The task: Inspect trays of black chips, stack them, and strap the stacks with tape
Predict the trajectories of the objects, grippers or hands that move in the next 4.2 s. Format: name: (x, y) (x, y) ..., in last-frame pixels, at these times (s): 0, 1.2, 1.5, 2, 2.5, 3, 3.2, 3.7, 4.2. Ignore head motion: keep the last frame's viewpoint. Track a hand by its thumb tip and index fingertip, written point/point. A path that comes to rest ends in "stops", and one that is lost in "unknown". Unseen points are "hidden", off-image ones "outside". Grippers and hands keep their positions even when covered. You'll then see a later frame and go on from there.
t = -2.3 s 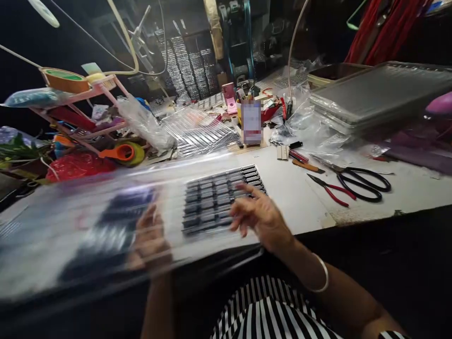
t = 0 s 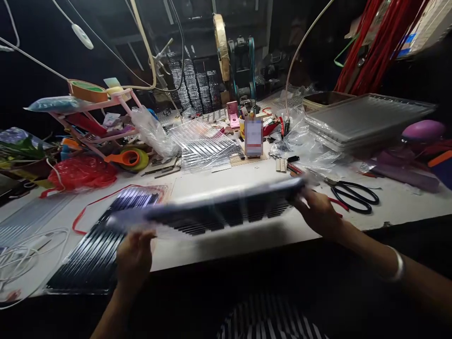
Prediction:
clear tray of black chips: (219, 211) (229, 220) stops
clear ribbed plastic tray lid: (215, 202) (226, 218) (231, 214) (300, 136) (250, 134) (220, 170) (222, 209) (224, 219) (224, 219)
right hand: (291, 201)/(281, 193) (266, 199)/(266, 189) (275, 191)/(272, 175) (321, 184)/(314, 165) (272, 189)/(261, 182) (286, 187)/(284, 185) (274, 217)/(272, 196) (268, 206)/(270, 191) (240, 212)/(239, 193)

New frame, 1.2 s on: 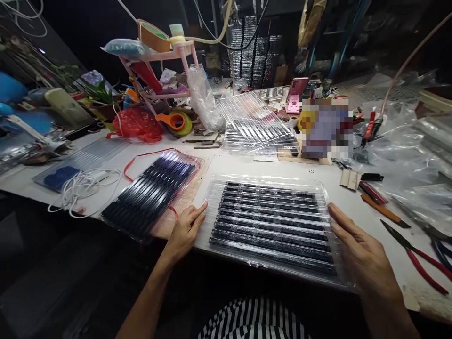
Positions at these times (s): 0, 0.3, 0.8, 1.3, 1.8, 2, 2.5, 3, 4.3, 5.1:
clear ribbed plastic tray lid: (270, 224) (276, 220) outside (405, 129) (303, 171) (272, 214) (271, 227) (271, 227) (273, 216) (269, 218)
left hand: (205, 215)/(209, 203) (183, 205)/(193, 196) (218, 206)/(221, 197) (307, 198)/(295, 194) (209, 164)/(214, 162) (205, 186)/(207, 189) (222, 193)/(216, 179) (238, 216)/(238, 195) unknown
right hand: (330, 221)/(329, 205) (360, 220)/(354, 194) outside/(451, 208) (369, 222)/(344, 203) (397, 229)/(387, 222) (347, 255)/(338, 219) (337, 235)/(336, 211) (284, 220)/(285, 196) (336, 204)/(332, 217) (276, 230)/(274, 196)

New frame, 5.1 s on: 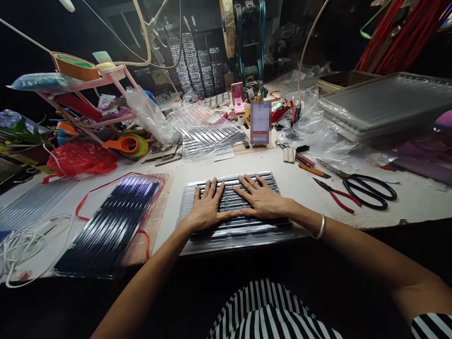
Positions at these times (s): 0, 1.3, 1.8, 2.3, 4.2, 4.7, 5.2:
clear tray of black chips: (233, 209) (229, 214) (296, 245) (395, 287) hidden hidden hidden
clear ribbed plastic tray lid: (232, 207) (228, 212) (296, 242) (395, 284) hidden hidden hidden
clear tray of black chips: (112, 224) (112, 224) hidden hidden (111, 235) (111, 279) (160, 252)
clear ribbed plastic tray lid: (112, 222) (112, 222) hidden hidden (111, 232) (112, 275) (163, 247)
left hand: (235, 212)/(223, 184) (191, 205)/(186, 194) (246, 204)/(245, 189) (388, 301)/(352, 274) (80, 281)/(79, 282) outside/(78, 329) (77, 291)/(84, 269)
right hand: (238, 214)/(233, 187) (255, 216)/(255, 197) (396, 290)/(366, 261) outside (249, 236)/(231, 230) (222, 235)/(211, 234) (226, 225)/(220, 211)

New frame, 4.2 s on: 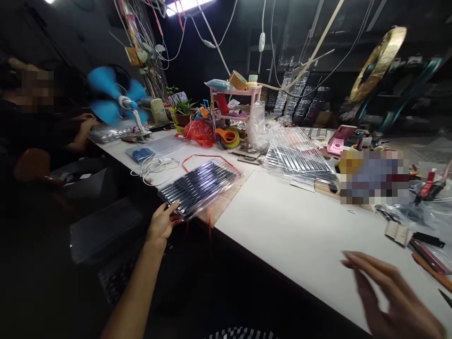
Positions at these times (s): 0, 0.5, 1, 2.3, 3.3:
clear tray of black chips: (200, 186) (182, 213) (225, 221) (306, 243) (307, 244)
clear ribbed plastic tray lid: (201, 185) (183, 212) (228, 219) (313, 237) (219, 180)
left hand: (182, 202)/(178, 202) (160, 237)/(159, 229) (189, 208)/(188, 197) (258, 212)/(257, 202) (218, 199)/(227, 201)
right hand: (346, 277)/(339, 257) (290, 252)/(281, 242) (299, 246)/(295, 229) (385, 279)/(375, 263) (395, 293)/(384, 275)

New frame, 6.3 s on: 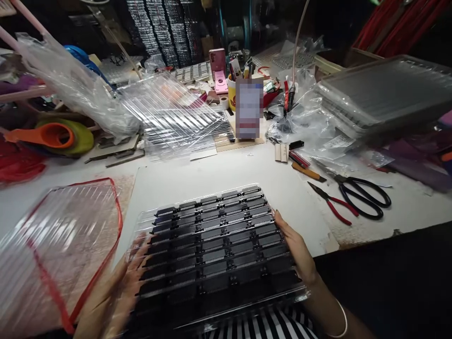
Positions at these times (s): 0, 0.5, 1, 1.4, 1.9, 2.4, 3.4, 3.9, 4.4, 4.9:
clear tray of black chips: (212, 259) (212, 254) (211, 253) (215, 250) (209, 244) (208, 231) (206, 231) (204, 221) (202, 221) (205, 223)
right hand: (274, 210)/(260, 199) (271, 214)/(256, 213) (270, 217)/(257, 212) (270, 220)/(262, 217) (270, 219)/(263, 219) (275, 214)/(261, 208) (273, 226)/(267, 216) (270, 219)/(263, 204) (267, 218)/(262, 200) (273, 217)/(262, 202)

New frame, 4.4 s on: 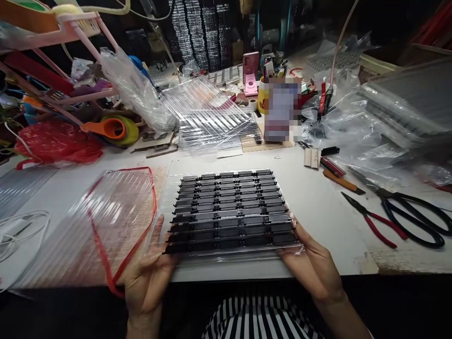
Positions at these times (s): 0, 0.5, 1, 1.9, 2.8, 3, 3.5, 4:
left hand: (155, 254)/(159, 218) (160, 248)/(163, 220) (157, 248)/(162, 219) (158, 240)/(162, 218) (163, 244)/(164, 219) (162, 244)/(164, 220) (162, 239)/(165, 218) (165, 242)/(168, 223)
right hand: (295, 221)/(289, 203) (301, 221)/(289, 205) (298, 226)/(289, 206) (293, 227)/(282, 209) (298, 228)/(285, 215) (299, 228)/(286, 215) (297, 228)/(286, 217) (296, 229)/(286, 212)

